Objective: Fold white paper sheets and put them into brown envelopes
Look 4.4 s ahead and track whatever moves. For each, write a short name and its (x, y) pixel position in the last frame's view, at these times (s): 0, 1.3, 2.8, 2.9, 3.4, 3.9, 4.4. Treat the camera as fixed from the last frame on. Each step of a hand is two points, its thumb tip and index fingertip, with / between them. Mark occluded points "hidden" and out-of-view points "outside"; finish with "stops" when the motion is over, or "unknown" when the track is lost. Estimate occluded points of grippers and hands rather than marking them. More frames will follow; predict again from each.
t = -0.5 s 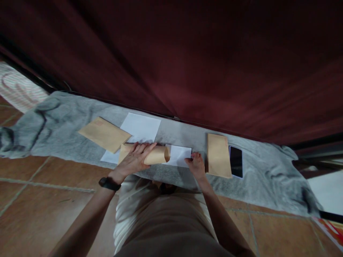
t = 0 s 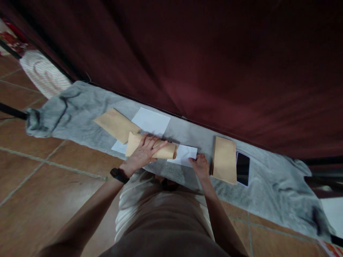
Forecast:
brown envelope: (152, 148) (153, 148) (161, 150) (161, 149) (166, 148) stops
folded white paper sheet: (183, 155) (191, 156) (188, 160) (188, 160) (191, 161) stops
left hand: (155, 158)/(166, 142) (156, 157)/(166, 139) (163, 162)/(174, 143) (164, 161)/(176, 143) (171, 167)/(185, 150) (174, 169)/(190, 151) (176, 165)/(191, 149)
right hand: (191, 159)/(194, 158) (204, 161)/(201, 159) (195, 162)/(193, 166) (196, 163)/(194, 167) (197, 164)/(195, 168) stops

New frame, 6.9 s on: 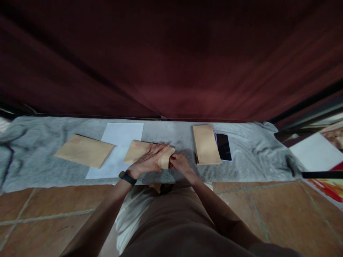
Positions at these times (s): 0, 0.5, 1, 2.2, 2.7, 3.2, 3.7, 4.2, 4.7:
brown envelope: (148, 153) (149, 154) (149, 154) (149, 154) (161, 142) (165, 148) stops
left hand: (160, 169)/(169, 147) (160, 169)/(169, 149) (160, 169)/(166, 151) (159, 170)/(169, 163) (156, 159)/(167, 155) (157, 164)/(169, 162) (156, 157)/(165, 154) (173, 138)/(173, 130) (172, 161)/(176, 152)
right hand: (171, 160)/(168, 164) (170, 159)/(169, 163) (170, 159)/(170, 162) (174, 149)/(172, 150) (182, 155)/(182, 159) (182, 155)/(178, 153) (174, 163)/(168, 156) (175, 162)/(168, 159) (180, 160)/(174, 161)

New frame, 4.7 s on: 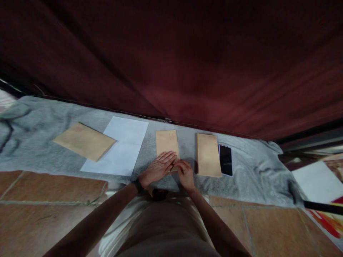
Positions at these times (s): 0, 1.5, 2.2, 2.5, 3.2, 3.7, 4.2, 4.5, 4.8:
left hand: (171, 166)/(177, 158) (163, 166)/(168, 158) (167, 153)/(167, 142) (167, 148)/(166, 138) (163, 167)/(169, 160) (163, 176)/(166, 170) (163, 174)/(166, 169) stops
right hand: (179, 166)/(173, 167) (167, 164)/(166, 154) (172, 150)/(171, 141) (170, 142)/(171, 134) (175, 165)/(172, 157) (176, 174)/(171, 168) (176, 172)/(173, 171) stops

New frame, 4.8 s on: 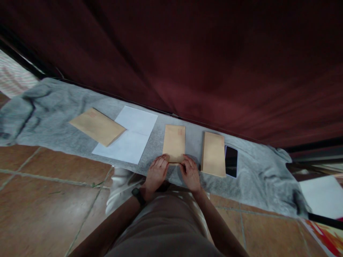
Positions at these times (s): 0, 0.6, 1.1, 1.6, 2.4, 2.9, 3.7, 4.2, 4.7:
left hand: (168, 165)/(171, 160) (167, 165)/(172, 161) (169, 175)/(175, 165) (168, 175)/(173, 164) (169, 175)/(174, 164) (164, 175)/(170, 164) (184, 149)/(185, 139) (185, 143)/(185, 136) (175, 176)/(175, 160)
right hand: (181, 165)/(180, 165) (182, 164)/(181, 164) (171, 174)/(169, 162) (171, 177)/(175, 163) (175, 175)/(178, 162) (165, 172)/(166, 159) (171, 175)/(174, 163) stops

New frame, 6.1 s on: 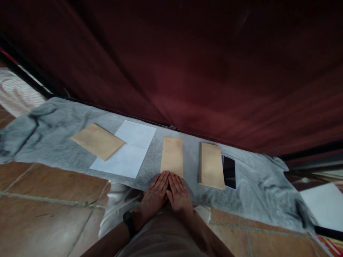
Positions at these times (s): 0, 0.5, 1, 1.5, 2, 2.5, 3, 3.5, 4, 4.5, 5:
brown envelope: (172, 156) (172, 156) (173, 155) (179, 152) (176, 157) stops
left hand: (167, 191)/(172, 177) (160, 176)/(163, 165) (167, 173)/(166, 162) (175, 173)/(174, 170) (167, 174)/(169, 171) (162, 172)/(164, 168) (186, 156)/(186, 147) (183, 163)/(187, 154) (175, 184)/(180, 173) (173, 192)/(177, 179) (171, 195)/(169, 177)
right hand: (168, 190)/(169, 176) (171, 189)/(172, 175) (171, 185)/(172, 172) (185, 171)/(182, 170) (176, 182)/(173, 182) (175, 188)/(170, 177) (174, 188)/(169, 177) (175, 190)/(169, 180) (181, 188)/(175, 181) (173, 189)/(173, 175) (181, 189)/(179, 176)

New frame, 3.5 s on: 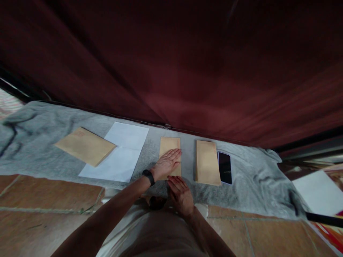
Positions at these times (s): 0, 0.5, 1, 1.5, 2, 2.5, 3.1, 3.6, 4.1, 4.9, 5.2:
left hand: (178, 163)/(181, 154) (171, 185)/(176, 173) (169, 193)/(173, 180) (167, 197)/(164, 178) (163, 185)/(168, 177) (157, 177)/(167, 172) (160, 176)/(166, 173) (158, 183)/(165, 179) (177, 187)/(175, 169) (175, 196)/(176, 182) (175, 196)/(180, 180)
right hand: (171, 192)/(165, 182) (177, 189)/(170, 182) (169, 191)/(169, 177) (177, 190)/(175, 177) (181, 176)/(180, 167) (180, 171)/(178, 165) (178, 172)/(178, 165) (174, 181)/(169, 171) (171, 191)/(169, 179) (168, 171)/(164, 161) (172, 157)/(170, 149)

